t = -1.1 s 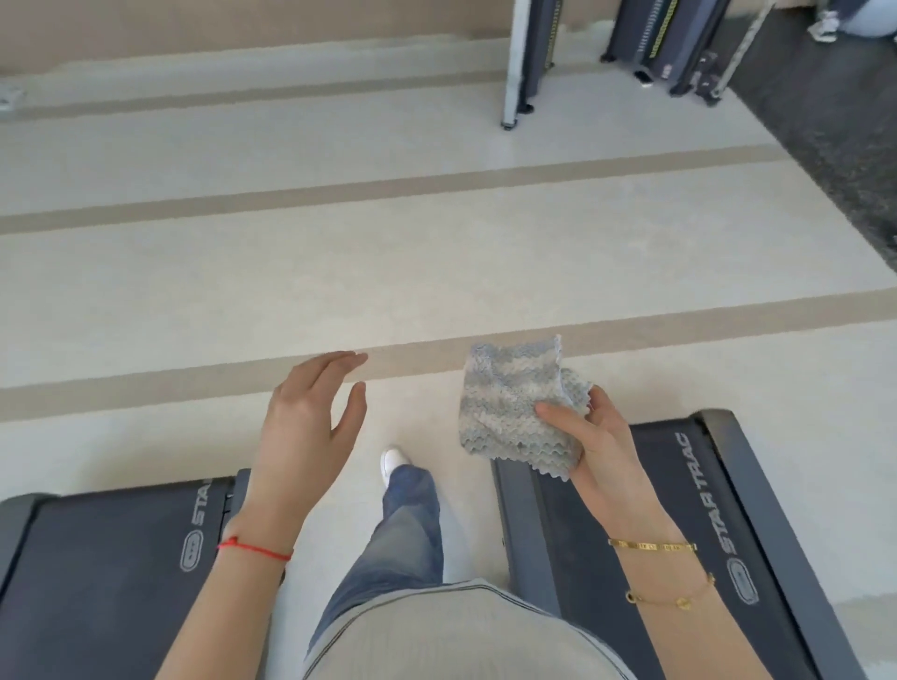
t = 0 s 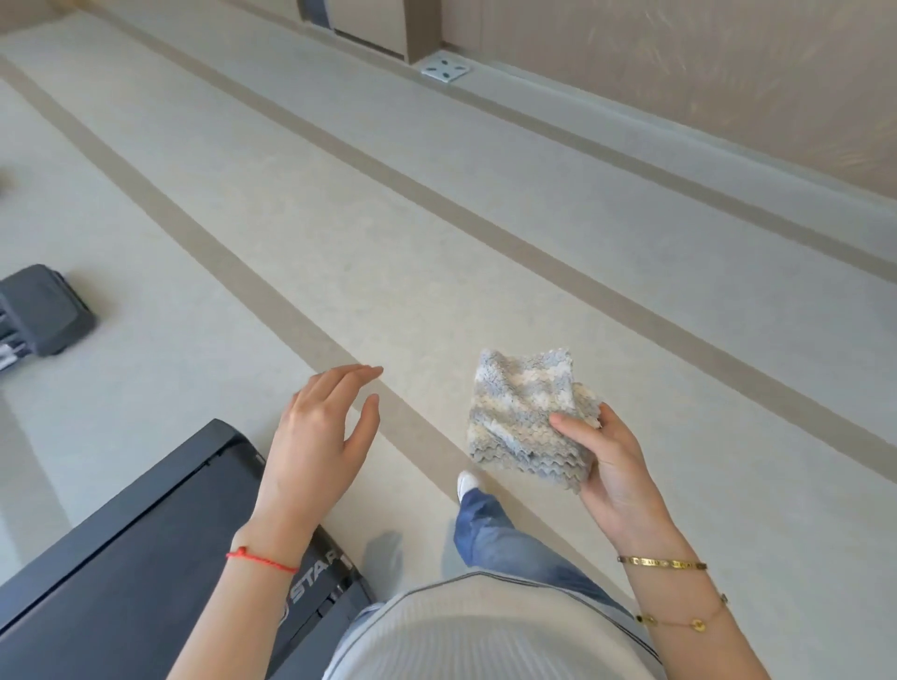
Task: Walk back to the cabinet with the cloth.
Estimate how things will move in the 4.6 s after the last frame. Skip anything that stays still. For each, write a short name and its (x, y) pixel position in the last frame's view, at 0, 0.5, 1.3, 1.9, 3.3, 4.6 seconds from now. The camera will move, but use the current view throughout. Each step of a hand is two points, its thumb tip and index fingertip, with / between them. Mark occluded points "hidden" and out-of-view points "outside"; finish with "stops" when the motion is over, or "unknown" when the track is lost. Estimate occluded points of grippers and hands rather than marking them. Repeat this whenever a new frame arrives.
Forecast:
folded grey and white striped cloth: (530, 418) (455, 171) (387, 22) outside outside outside
left hand: (367, 402)/(376, 375) (340, 176)/(340, 164) (308, 12)/(310, 5) outside outside outside
right hand: (548, 420)/(548, 394) (468, 161)/(468, 165) (392, 11)/(395, 18) outside outside outside

